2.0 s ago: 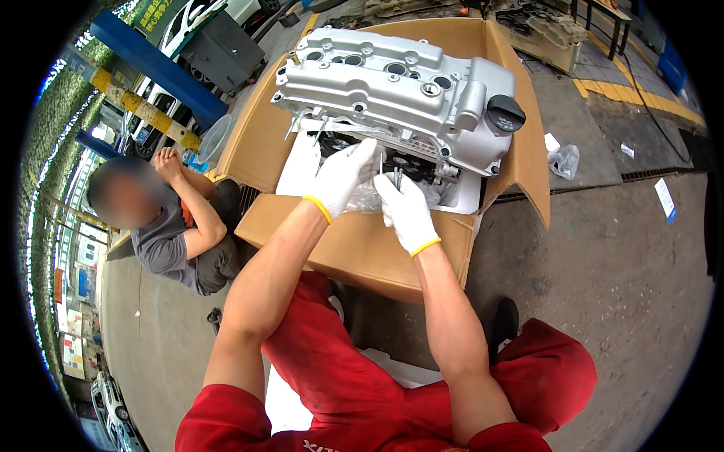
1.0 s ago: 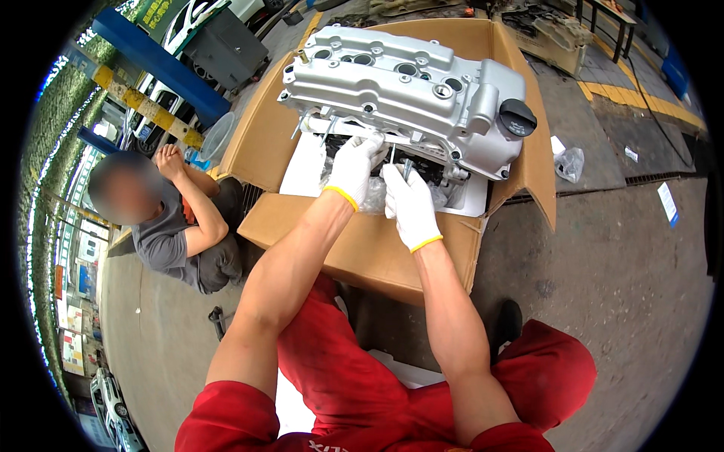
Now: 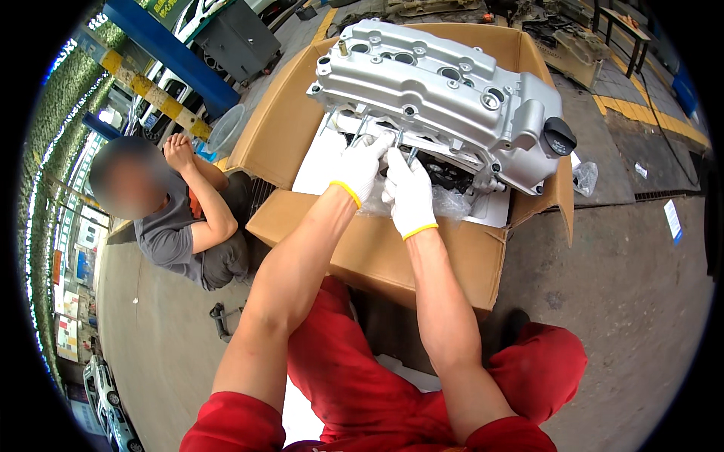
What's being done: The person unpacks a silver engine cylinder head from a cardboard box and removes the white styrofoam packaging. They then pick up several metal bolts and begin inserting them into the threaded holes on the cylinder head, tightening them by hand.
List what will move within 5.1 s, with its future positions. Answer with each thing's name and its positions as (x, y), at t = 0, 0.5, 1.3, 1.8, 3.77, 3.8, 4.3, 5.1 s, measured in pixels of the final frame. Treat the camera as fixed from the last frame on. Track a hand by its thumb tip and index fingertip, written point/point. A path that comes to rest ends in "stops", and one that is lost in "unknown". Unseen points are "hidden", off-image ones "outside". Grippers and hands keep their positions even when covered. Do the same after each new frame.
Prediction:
left hand: (391, 136)/(389, 134) (392, 134)/(396, 139) (387, 151)/(377, 139) (393, 157)/(390, 175) (394, 156)/(386, 167) (394, 156)/(387, 167) (392, 154)/(393, 169) (398, 157)/(395, 166)
right hand: (393, 150)/(390, 158) (400, 151)/(394, 159) (397, 146)/(393, 155) (398, 144)/(392, 148) (396, 142)/(393, 147) (396, 142)/(393, 147) (406, 142)/(402, 142) (405, 140)/(403, 140)

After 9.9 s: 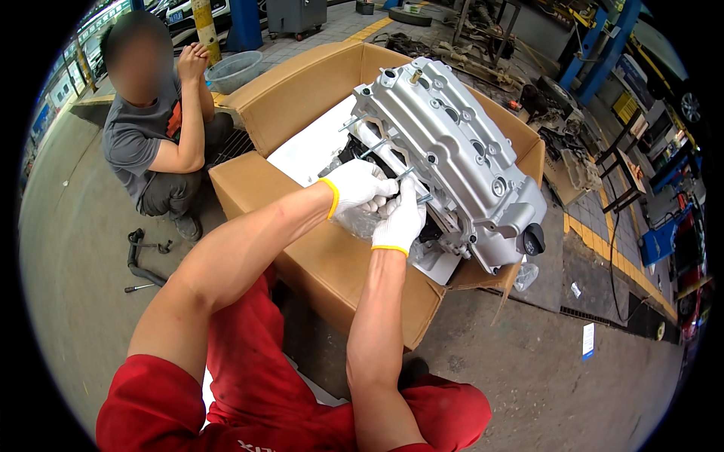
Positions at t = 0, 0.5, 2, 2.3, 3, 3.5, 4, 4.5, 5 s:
silver threaded stud bolt: (404, 174) (403, 175) (402, 175) (400, 177) (404, 176) (411, 178) (407, 177) (419, 172) (430, 174)
left hand: (399, 187)/(388, 195) (396, 183)/(391, 200) (396, 184)/(392, 197) (392, 182)/(394, 198) (401, 186)/(396, 198) (409, 185)/(404, 200) (407, 181)/(404, 200) (419, 189)/(416, 202) (410, 203)/(408, 201)
right hand: (410, 178)/(408, 177) (410, 179)/(407, 178) (409, 179)/(408, 176) (410, 178)/(404, 180) (411, 186)/(397, 193) (407, 232)/(401, 238) (399, 231)/(394, 238) (406, 233)/(400, 243) (408, 232)/(401, 242)

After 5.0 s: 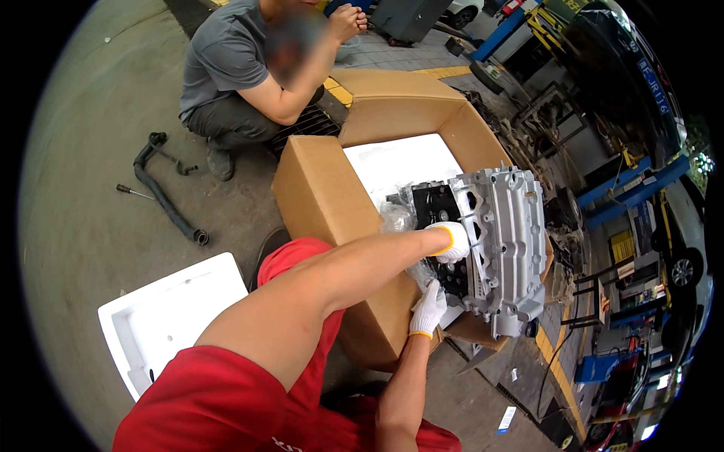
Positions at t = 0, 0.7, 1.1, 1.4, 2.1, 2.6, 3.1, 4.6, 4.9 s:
left hand: (449, 257)/(446, 254) (462, 250)/(449, 249) (465, 247)/(454, 258) (461, 247)/(448, 245) (462, 247)/(451, 262) (457, 248)/(444, 248) (460, 244)/(451, 259) stops

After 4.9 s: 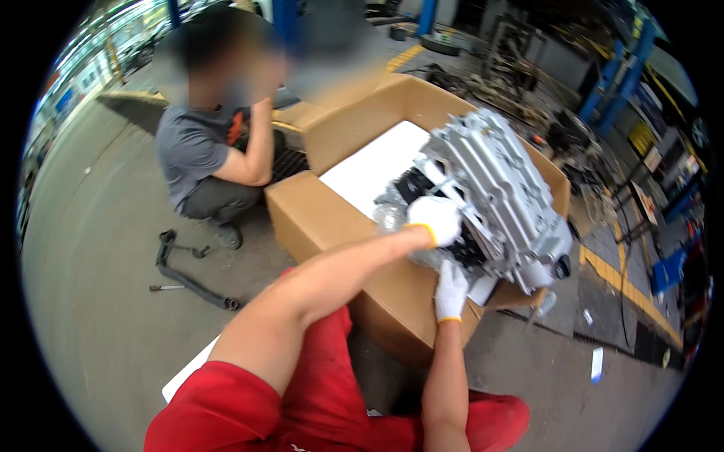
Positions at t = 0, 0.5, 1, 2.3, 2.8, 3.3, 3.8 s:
left hand: (452, 213)/(442, 219) (455, 222)/(442, 223) (427, 267)/(423, 261) (472, 424)/(504, 407) (493, 422)/(510, 406) (498, 419)/(507, 402) (472, 302)/(465, 289)

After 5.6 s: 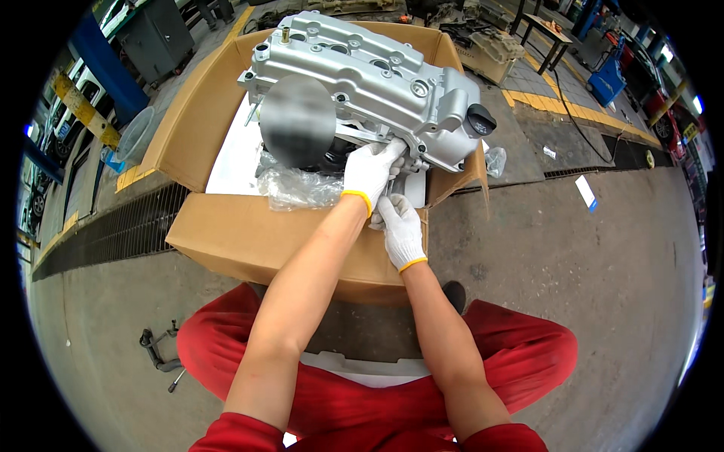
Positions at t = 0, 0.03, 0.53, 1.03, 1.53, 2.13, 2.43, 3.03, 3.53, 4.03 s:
silver threaded stud bolt: (389, 189) (390, 189) (390, 189) (391, 188) (395, 159) stops
silver threaded stud bolt: hidden hidden hidden hidden hidden hidden hidden hidden (382, 191) (341, 267)
left hand: (402, 141)/(401, 151) (402, 141)/(402, 150) (398, 145)/(402, 146) (382, 152)/(376, 161) (382, 156)/(378, 166) (393, 151)/(390, 164) (400, 154)/(400, 164) (388, 160)/(382, 167) (376, 200)/(367, 190) (343, 274)/(342, 262)
right hand: (382, 198)/(381, 199) (382, 198)/(381, 199) (387, 198)/(386, 195) (386, 197)/(384, 200) (393, 166)/(389, 174) (392, 162)/(386, 171) (398, 166)/(391, 168) (398, 165)/(391, 169) (399, 169)/(396, 172) (397, 168)/(399, 173)

